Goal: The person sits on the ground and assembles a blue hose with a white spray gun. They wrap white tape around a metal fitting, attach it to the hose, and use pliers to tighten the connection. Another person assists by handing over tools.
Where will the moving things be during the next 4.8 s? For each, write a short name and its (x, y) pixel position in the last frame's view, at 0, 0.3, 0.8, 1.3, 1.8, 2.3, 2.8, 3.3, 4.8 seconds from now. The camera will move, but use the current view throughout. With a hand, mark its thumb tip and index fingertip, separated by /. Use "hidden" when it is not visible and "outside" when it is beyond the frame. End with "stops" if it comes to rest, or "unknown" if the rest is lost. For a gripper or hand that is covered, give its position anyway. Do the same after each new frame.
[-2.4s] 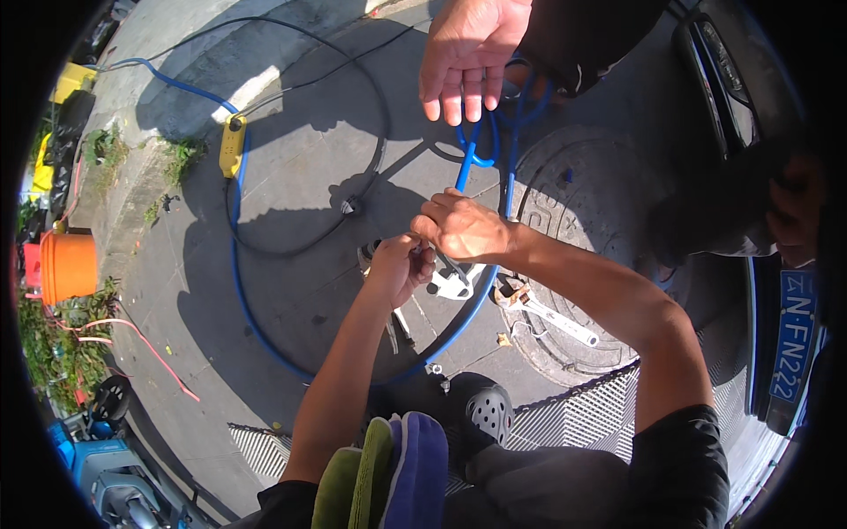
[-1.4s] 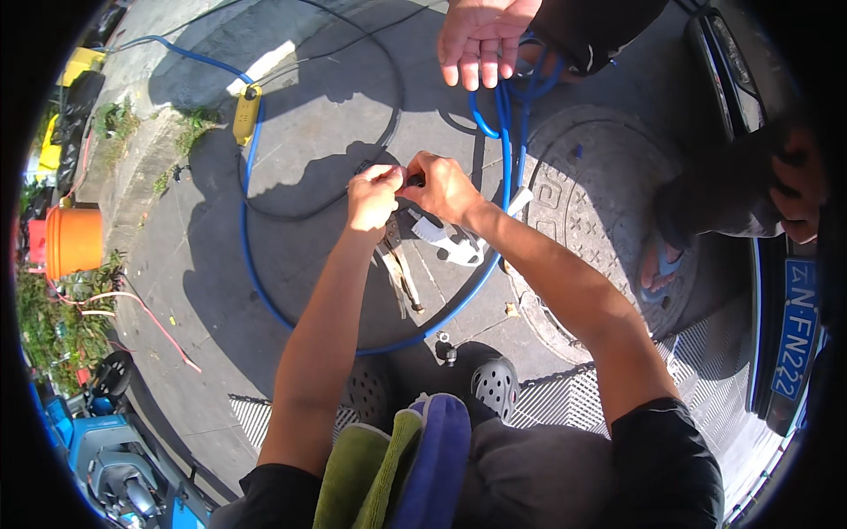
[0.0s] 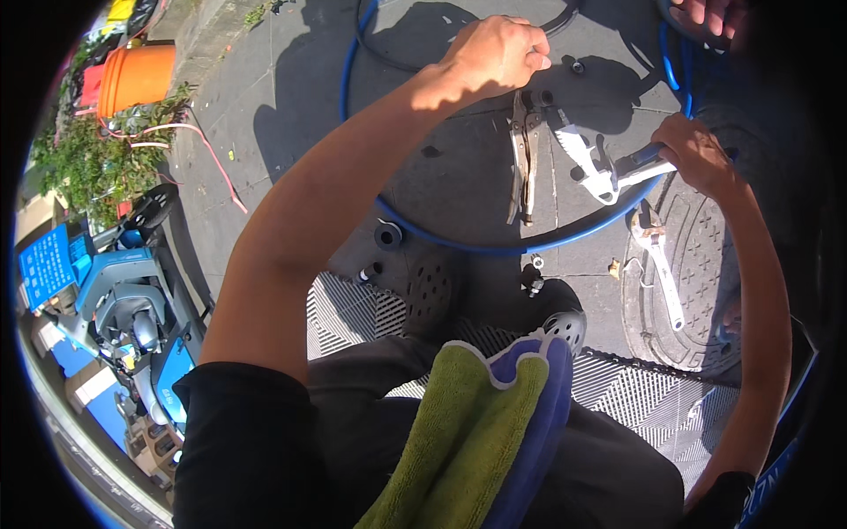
blue hose: (688, 99) (635, 105) (617, 107) (634, 119) (626, 120) (632, 126) (659, 139) stops
black fitting with white tape: (371, 272) (371, 272) (382, 277) (467, 281) (474, 288) (481, 294) (487, 300) stops
black sleeve nut: (531, 274) (531, 274) (531, 274) (531, 274) (531, 274) (547, 276) (594, 282) (628, 276) (607, 248)
left hand: (538, 60)/(538, 54) (356, 250)/(354, 241) (379, 291)/(377, 275) (462, 293)/(474, 284) (489, 304)/(494, 289) (541, 290)/(530, 272) (584, 288)/(572, 265) (616, 238)/(590, 268) (591, 221)/(575, 248)
right hand: (667, 152)/(659, 140) (645, 113)/(640, 97) (625, 113)/(625, 98) (642, 124)/(641, 108) (638, 120)/(638, 104) (642, 137)/(643, 124) (610, 266)/(591, 298) (623, 280)/(623, 269) (613, 262)/(617, 248)

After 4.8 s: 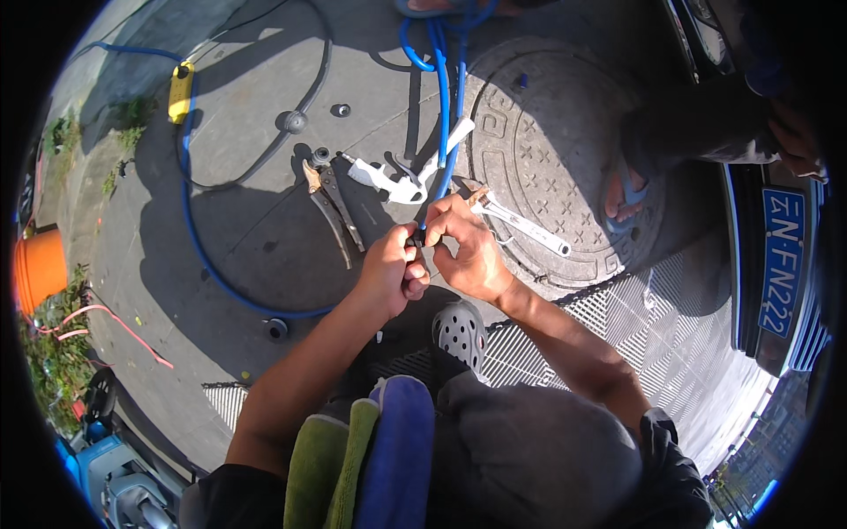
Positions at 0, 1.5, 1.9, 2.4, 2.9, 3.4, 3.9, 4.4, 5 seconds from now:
blue hose: (445, 119) (445, 119) (445, 119) (445, 119) (446, 110) (442, 77) (440, 73) (436, 69) (431, 67)
black sleeve nut: (420, 237) (449, 220) hidden hidden hidden hidden hidden hidden hidden
small silver nut: hidden hidden (401, 142) (394, 140) (385, 138) (380, 130) (382, 116) (382, 111) (383, 103)
left hand: (408, 223)/(404, 252) (360, 192)/(428, 188) (411, 194)/(421, 197) (408, 138)/(404, 129) (380, 138)/(386, 134) (377, 135)/(379, 124) (382, 124)/(379, 113) (380, 120)/(380, 108) (378, 108)/(381, 103)
right hand: (438, 243)/(426, 231) (441, 231)/(452, 199) (453, 245)/(450, 231) (465, 160)/(452, 150) (454, 157)/(439, 152) (408, 124)/(403, 113) (407, 119)/(401, 107) (402, 113)/(399, 107) (400, 107)/(408, 107)

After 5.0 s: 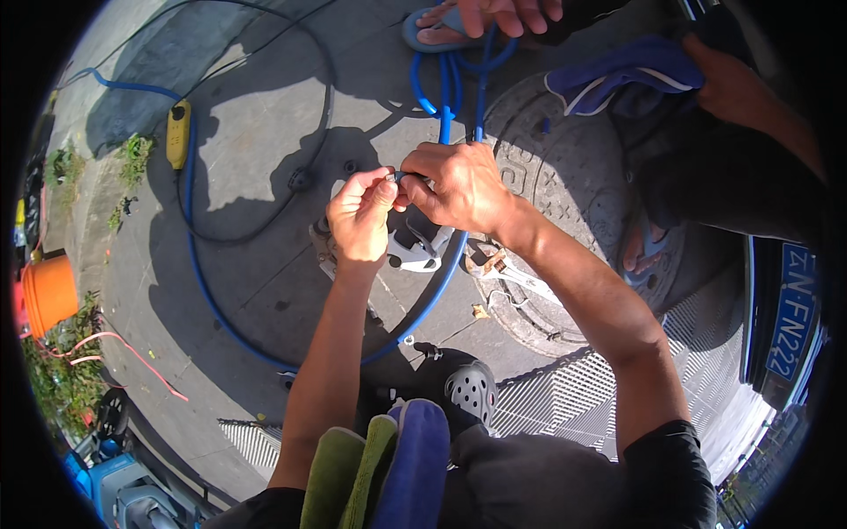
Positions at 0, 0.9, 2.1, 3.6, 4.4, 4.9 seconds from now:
blue hose: (446, 130) (446, 104) (453, 116) (388, 288) (432, 292) (444, 434)
left hand: (388, 182)/(391, 172) (302, 167)/(312, 168) (319, 166)/(328, 170) (290, 145)/(319, 168) (314, 365)/(344, 361) (429, 424)/(411, 408)
right hand: (412, 184)/(422, 181) (426, 151)/(431, 145) (441, 171)/(452, 166) (368, 459)/(389, 447) (374, 399)/(399, 411) (446, 407)/(407, 415)

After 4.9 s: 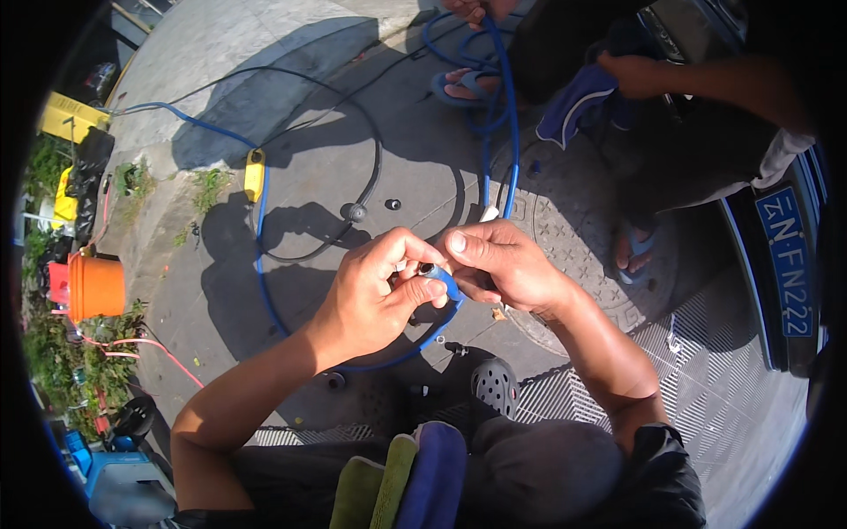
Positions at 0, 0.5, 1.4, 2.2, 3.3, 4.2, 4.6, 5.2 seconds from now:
blue hose: (450, 287) (438, 277) (453, 275) (518, 205) (511, 228) (511, 241) (523, 244) (529, 291)
small whitish ring: (439, 339) (439, 339) (439, 339) (439, 339) (439, 339) (450, 326) stops
left hand: (441, 279)/(431, 266) (412, 279)/(404, 267) (439, 310)/(432, 294) (372, 282)/(385, 285) (406, 282)/(421, 287) (437, 347)/(443, 337) (454, 324)/(456, 317) (450, 322)/(457, 321)
right hand: (446, 242)/(429, 272) (486, 310)/(485, 310) (475, 299)/(471, 277) (529, 231)/(521, 233) (516, 266)/(509, 267) (502, 281)/(497, 280) (507, 283)/(502, 283) (482, 347)/(476, 334)

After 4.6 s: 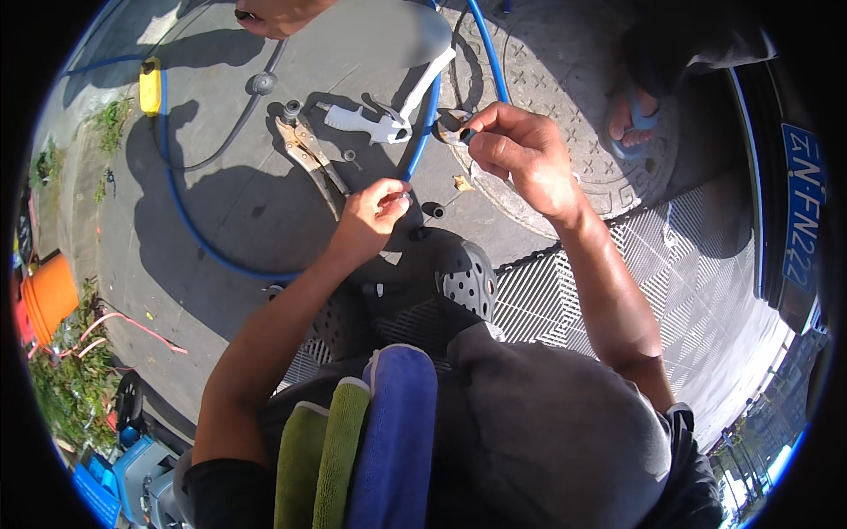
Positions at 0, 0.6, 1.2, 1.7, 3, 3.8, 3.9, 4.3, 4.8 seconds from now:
blue hose: (500, 82) (503, 154) (486, 110) (495, 123) (502, 87) (498, 95) (495, 96) (477, 79) (472, 58)
black sleeve nut: (433, 210) (438, 194) (446, 170) (434, 186) (433, 225) stops
small whitish ring: (404, 197) (405, 205) (435, 170) (395, 127) (415, 141) (428, 155) (429, 160) (409, 133) (388, 135)
left hand: (404, 201)/(406, 192) (398, 200)/(408, 198) (430, 178)/(429, 163) (399, 147)/(395, 135) (399, 147)/(409, 137) (421, 163)/(425, 150) (422, 167)/(426, 155) (405, 130)/(414, 131) (379, 143)/(385, 128)
right hand: (477, 140)/(469, 140) (445, 228)/(436, 210) (447, 190)/(445, 160) (444, 199)/(438, 180) (447, 152)/(440, 133) (443, 162)/(444, 152) (444, 165)/(445, 155) (426, 146)/(424, 133) (409, 137)/(402, 129)

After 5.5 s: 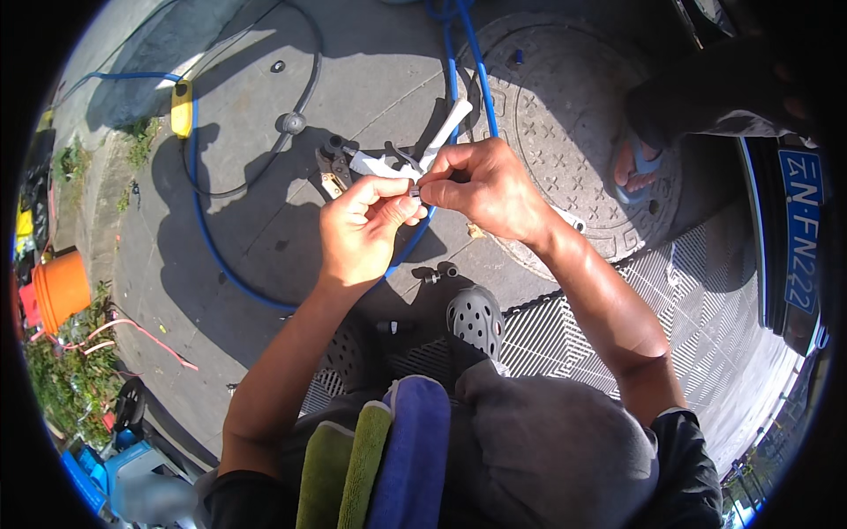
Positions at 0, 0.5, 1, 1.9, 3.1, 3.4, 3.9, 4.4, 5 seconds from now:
blue hose: (491, 116) (485, 123) (484, 122) (517, 211) (493, 154) (490, 146) (492, 145) (496, 136) (532, 158)
black sleeve nut: (447, 270) (447, 270) (447, 270) hidden (435, 225) (432, 215) (423, 193) (400, 177) (390, 181)
small whitish ring: (414, 190) (415, 192) (414, 194) (419, 245) (417, 215) (416, 202) (413, 176) (378, 158) (370, 164)
left hand: (408, 200)/(410, 185) (411, 199)/(412, 185) (411, 203)/(411, 191) (415, 239)/(419, 236) (434, 243)/(426, 213) (416, 220)/(415, 195) (400, 186)/(409, 177) (369, 166)/(377, 154) (372, 176)/(368, 154)
right hand: (428, 193)/(427, 190) (428, 192)/(426, 190) (426, 197)/(427, 193) (452, 275)/(457, 257) (439, 233)/(441, 214) (440, 225)/(442, 206) (418, 213)/(427, 193) (420, 198)/(421, 161) (408, 195)/(416, 181)

